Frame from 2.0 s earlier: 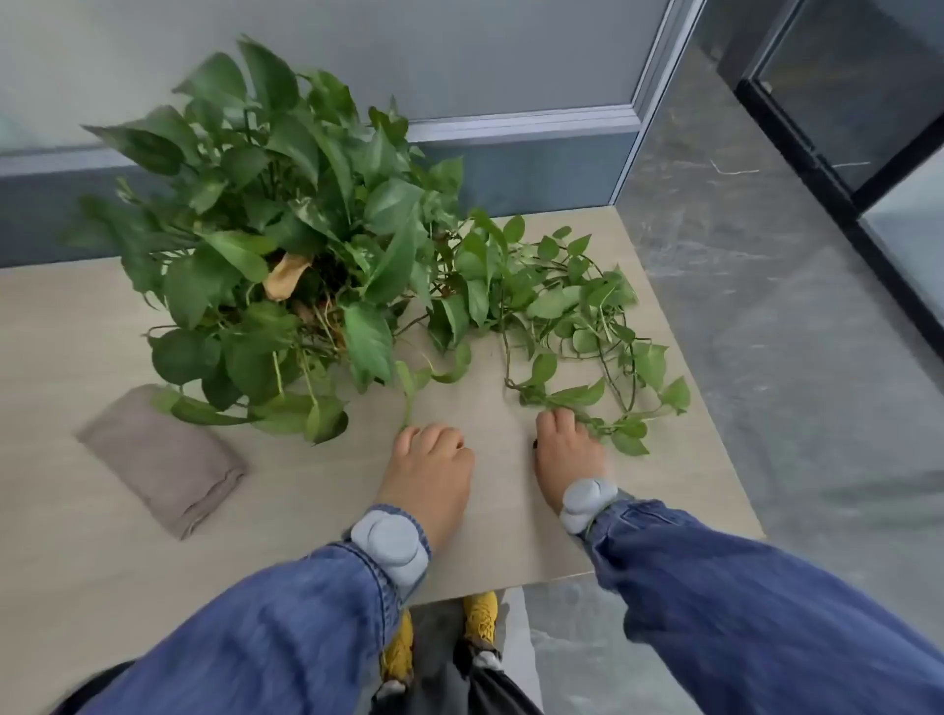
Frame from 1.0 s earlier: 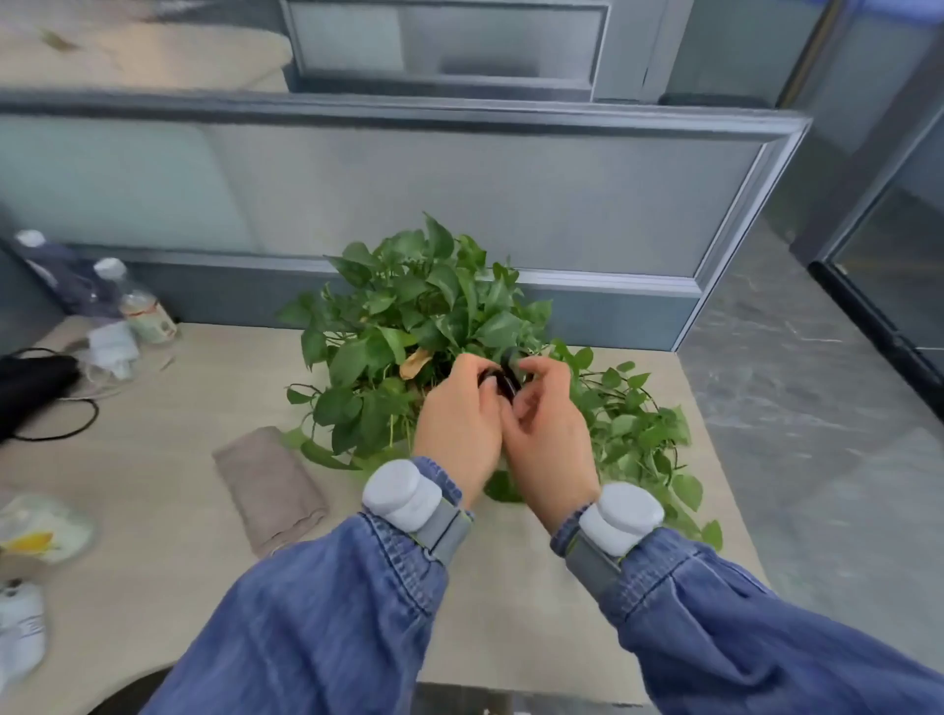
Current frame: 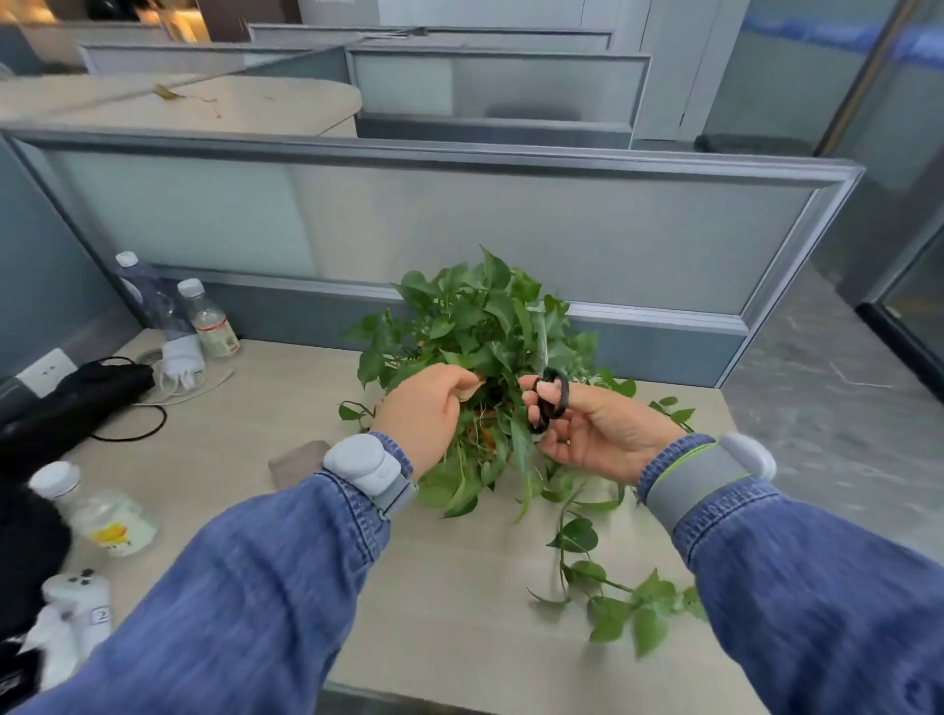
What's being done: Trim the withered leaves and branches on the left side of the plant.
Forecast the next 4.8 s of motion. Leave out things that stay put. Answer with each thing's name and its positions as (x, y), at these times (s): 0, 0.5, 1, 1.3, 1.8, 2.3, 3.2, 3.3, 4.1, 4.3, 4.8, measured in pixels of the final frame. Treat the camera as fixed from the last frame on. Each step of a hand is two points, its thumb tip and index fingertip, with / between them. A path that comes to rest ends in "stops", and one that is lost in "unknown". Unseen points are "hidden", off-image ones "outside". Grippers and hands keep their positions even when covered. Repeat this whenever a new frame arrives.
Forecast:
black-handled scissors: (546, 380) (519, 411) (519, 409) (496, 418) (489, 390) (502, 385) (512, 393) (509, 398) (539, 424) (537, 427) (513, 436)
withered yellow-tan leaf: hidden hidden (436, 390) (443, 392) (450, 396) (452, 392) (481, 428) (491, 471) (478, 526) stops
left hand: (445, 389)/(474, 375) (473, 380)/(451, 362) (433, 370)/(429, 383) (438, 380)/(430, 392) (446, 382)/(437, 399) (446, 379)/(435, 398) (459, 401)/(454, 412) (485, 459)/(483, 467) (446, 416)/(448, 441) (481, 420)/(465, 420) (454, 421)/(460, 436)
right hand: (534, 387)/(517, 385) (501, 401)/(502, 438) (501, 396)/(510, 433) (472, 415)/(500, 452) (474, 374)/(479, 407) (493, 363)/(481, 399) (506, 386)/(497, 413) (503, 389)/(496, 417) (530, 416)/(548, 440) (526, 421)/(544, 446) (498, 434)/(514, 455)

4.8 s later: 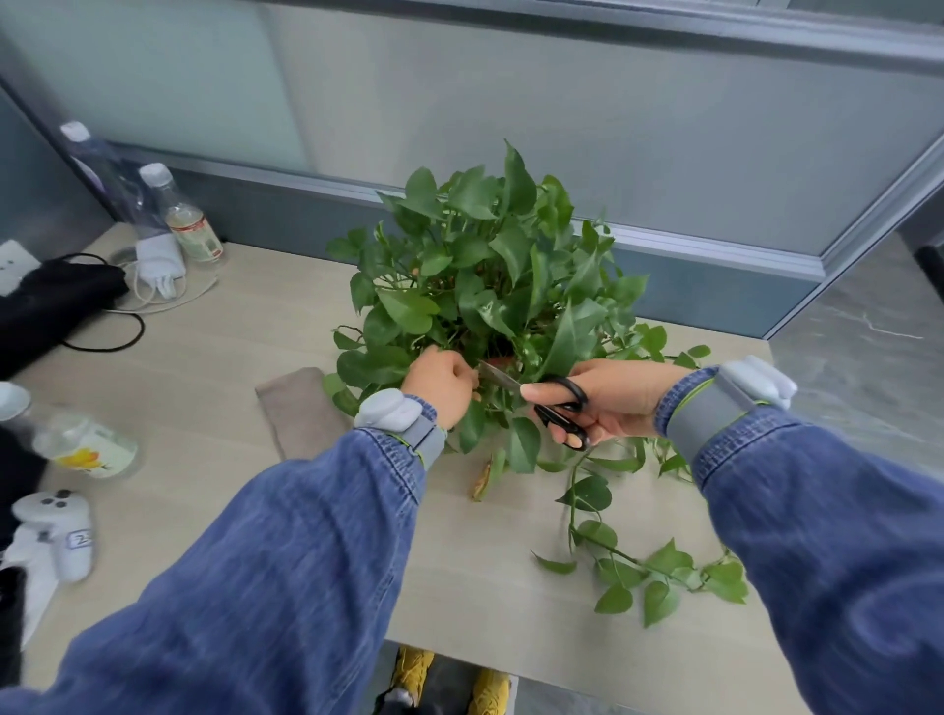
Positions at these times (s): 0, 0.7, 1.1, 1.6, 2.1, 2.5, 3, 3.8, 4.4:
black-handled scissors: (537, 398) (520, 377) (529, 367) (530, 357) (527, 340) (526, 343) (528, 342) (527, 337) (545, 337)
left hand: (464, 368)/(470, 385) (464, 367)/(460, 381) (454, 363)/(454, 377) (438, 326)/(451, 332) (465, 315)/(460, 319) (458, 319)/(466, 328) (451, 332)/(465, 337) (441, 323)/(455, 328) (473, 306)/(464, 312)
right hand: (519, 395)/(535, 419) (489, 362)/(510, 381) (507, 353)/(521, 371) (518, 342)/(522, 370) (513, 324)/(510, 356) (508, 331)/(511, 363) (508, 325)/(514, 361) (517, 320)/(513, 361) (536, 318)/(530, 365)

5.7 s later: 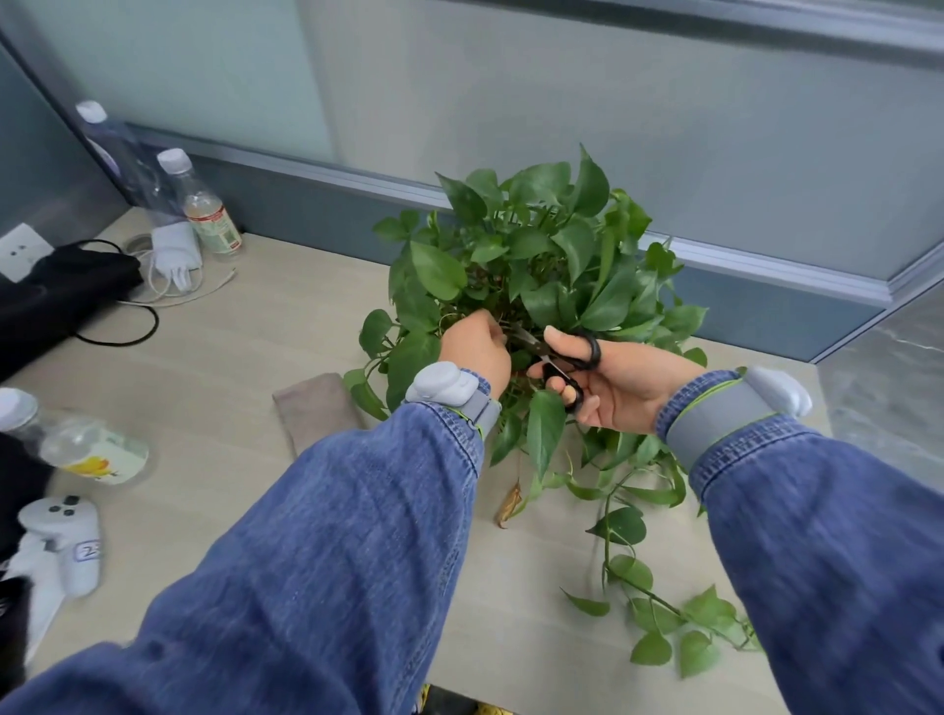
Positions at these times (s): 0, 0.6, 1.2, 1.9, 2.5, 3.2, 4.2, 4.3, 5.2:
black-handled scissors: (553, 358) (567, 360) (569, 359) (589, 361) (604, 366) (628, 380) (544, 304) (551, 299) (547, 328)
potted green pothos plant: (528, 310) (528, 310) (528, 310) (528, 310) (528, 310) (528, 310) (529, 325) (529, 330) (535, 332)
small dried brown leaf: hidden (492, 341) (493, 342) (472, 425) (449, 514) (497, 511) hidden hidden hidden
left hand: (491, 332)/(497, 335) (498, 345)/(502, 348) (500, 346)/(502, 347) (480, 329)/(479, 327) (502, 440)/(501, 449) (505, 366)/(520, 361) (531, 403)/(528, 374) (561, 431)/(557, 383) (482, 301)/(489, 293)
right hand: (541, 336)/(528, 376) (558, 337)/(542, 385) (557, 338)/(542, 388) (576, 337)/(560, 382) (592, 342)/(570, 387) (624, 357)/(591, 399) (532, 277)/(515, 315) (540, 269)/(522, 307) (534, 302)/(525, 338)

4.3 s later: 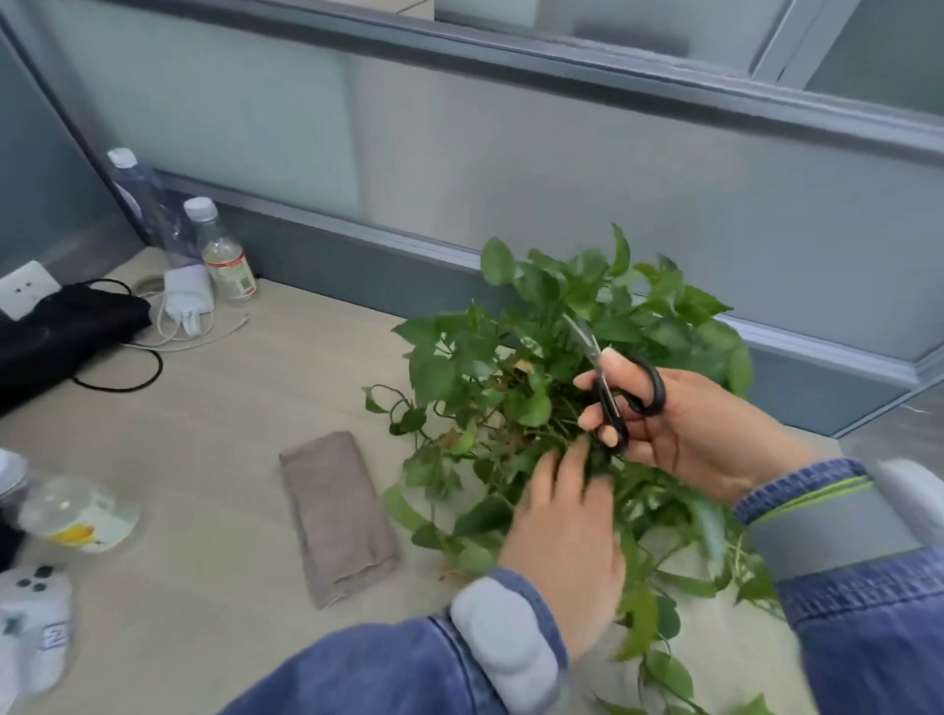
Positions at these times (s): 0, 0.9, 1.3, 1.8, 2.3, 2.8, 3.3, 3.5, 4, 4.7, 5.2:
black-handled scissors: (606, 383) (603, 415) (594, 440) (610, 452) (605, 426) (599, 416) (611, 397) (603, 401) (569, 395) (577, 406) (580, 414)
left hand: (611, 524)/(603, 467) (520, 373)/(525, 364) (496, 365)/(511, 374) (606, 309)/(569, 358) (498, 369)/(495, 354) (499, 365)/(530, 348) (553, 388)/(547, 377) (550, 383)/(539, 386) (538, 362)/(529, 377) (546, 373)/(526, 393) (544, 376)/(528, 397)
right hand: (601, 355)/(569, 385) (595, 390)/(573, 420) (583, 419)/(573, 452) (584, 412)/(574, 452) (598, 397)/(575, 441) (589, 388)/(569, 431) (604, 363)/(576, 408) (594, 369)/(573, 416) (560, 366)/(546, 417) (571, 372)/(555, 418) (570, 378)/(551, 425)

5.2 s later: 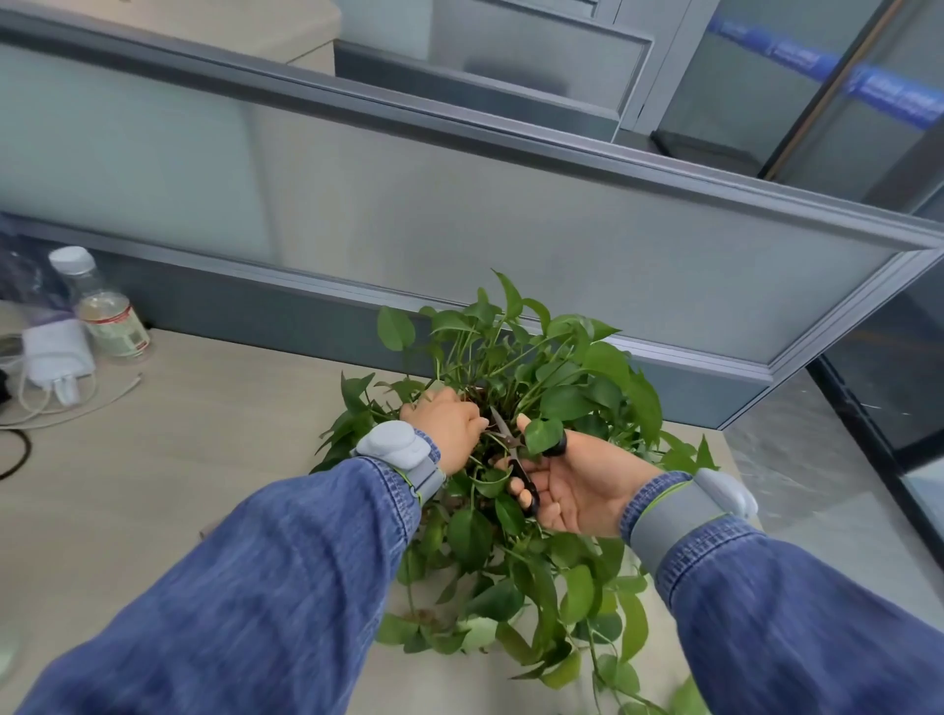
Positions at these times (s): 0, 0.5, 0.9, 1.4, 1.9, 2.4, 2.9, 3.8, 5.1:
black-handled scissors: (521, 456) (524, 465) (529, 466) (535, 479) (531, 474) (566, 497) (574, 504) (482, 416) (526, 452)
left hand: (481, 416)/(468, 438) (480, 419)/(469, 443) (461, 390)/(460, 420) (355, 310)/(368, 353) (385, 543)/(389, 566) (353, 540)/(349, 535) (385, 511)/(378, 511) (476, 535)/(448, 490) (436, 387)/(436, 387)
right hand: (509, 423)/(495, 468) (509, 446)/(519, 475) (519, 468)/(519, 482) (525, 461)/(509, 492) (521, 453)/(503, 488) (552, 471)/(537, 505) (563, 487)/(545, 513) (464, 389)/(454, 417) (513, 417)/(491, 452)

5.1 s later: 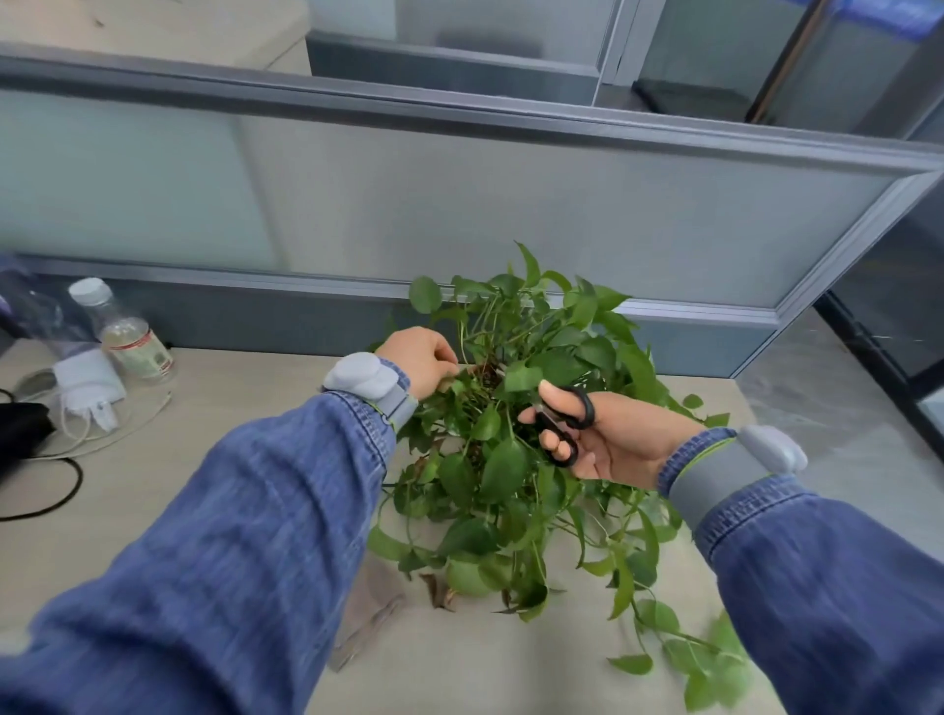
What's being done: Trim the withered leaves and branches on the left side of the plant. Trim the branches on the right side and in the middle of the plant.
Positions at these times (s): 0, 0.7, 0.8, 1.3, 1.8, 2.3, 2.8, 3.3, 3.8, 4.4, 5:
black-handled scissors: (550, 419) (536, 420) (539, 416) (538, 416) (541, 419) (533, 422) (535, 428) (549, 411) (524, 400) (526, 397) (546, 419)
left hand: (455, 369)/(455, 369) (464, 388)/(465, 377) (460, 386)/(462, 376) (470, 369)/(475, 365) (469, 354)/(479, 361) (465, 356)/(478, 360) (476, 359)/(476, 361) (461, 362)/(477, 361) (464, 359)/(477, 359) (454, 365)/(472, 367) (473, 372)/(487, 365)
right hand: (534, 388)/(517, 423) (523, 384)/(506, 429) (524, 380)/(507, 427) (524, 384)/(509, 430) (526, 387)/(510, 433) (523, 387)/(503, 440) (512, 401)/(502, 439) (521, 387)/(520, 423) (520, 388)/(501, 421) (518, 387)/(502, 413) (513, 403)/(511, 427)

